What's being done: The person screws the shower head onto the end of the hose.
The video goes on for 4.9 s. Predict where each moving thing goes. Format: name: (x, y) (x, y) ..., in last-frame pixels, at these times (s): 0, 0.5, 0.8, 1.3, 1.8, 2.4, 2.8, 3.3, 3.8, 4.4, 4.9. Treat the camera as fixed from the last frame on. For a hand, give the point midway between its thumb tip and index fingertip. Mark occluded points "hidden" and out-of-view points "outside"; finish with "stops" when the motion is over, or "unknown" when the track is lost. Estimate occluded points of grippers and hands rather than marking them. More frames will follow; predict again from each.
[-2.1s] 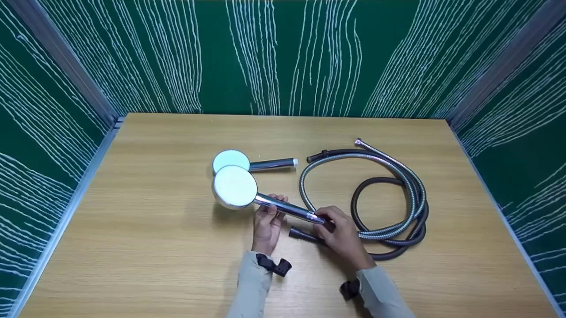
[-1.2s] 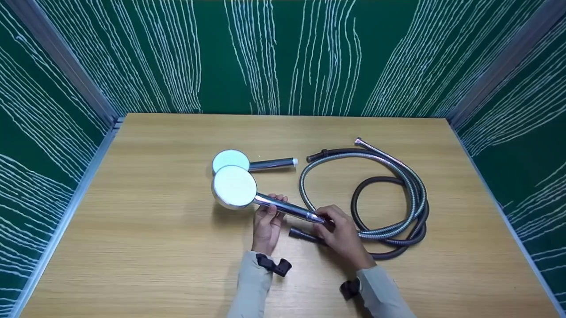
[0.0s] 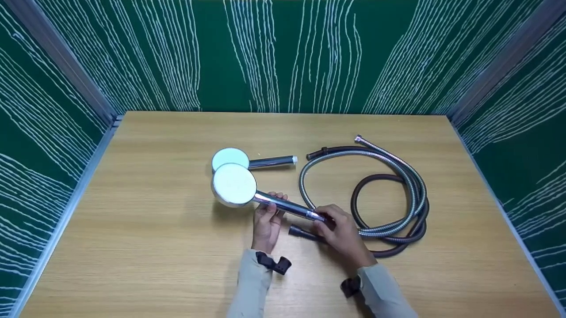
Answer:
large chrome shower head: (248, 191) (248, 190) (248, 190) (247, 190) (247, 190) (247, 190) (247, 190) (247, 190) (247, 190) (248, 190) (263, 181)
left hand: (286, 197) (286, 197) (286, 197) (285, 197) (285, 197) (285, 196) (285, 196) (284, 196) (285, 197) (287, 197) (300, 190)

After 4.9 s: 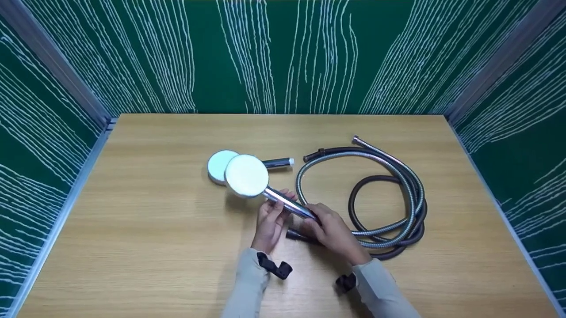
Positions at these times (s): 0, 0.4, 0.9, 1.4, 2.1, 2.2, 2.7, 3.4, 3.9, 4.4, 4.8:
large chrome shower head: (259, 185) (278, 161) (295, 149) (293, 154) (280, 162) (280, 161) (277, 161) stops
small chrome shower head: (225, 164) (225, 164) (241, 167) (244, 165) (239, 167) (236, 168) (233, 181) (247, 202) (246, 209) (239, 218) (237, 215)
left hand: (297, 193) (282, 180) (282, 165) (278, 181) (261, 183) (260, 185) (258, 199) (266, 202) (278, 202) (283, 205) (282, 208)
right hand: (314, 212) (325, 195) (334, 186) (324, 192) (308, 197) (307, 198) (306, 199) (309, 236) (314, 232) (320, 236) (320, 237)

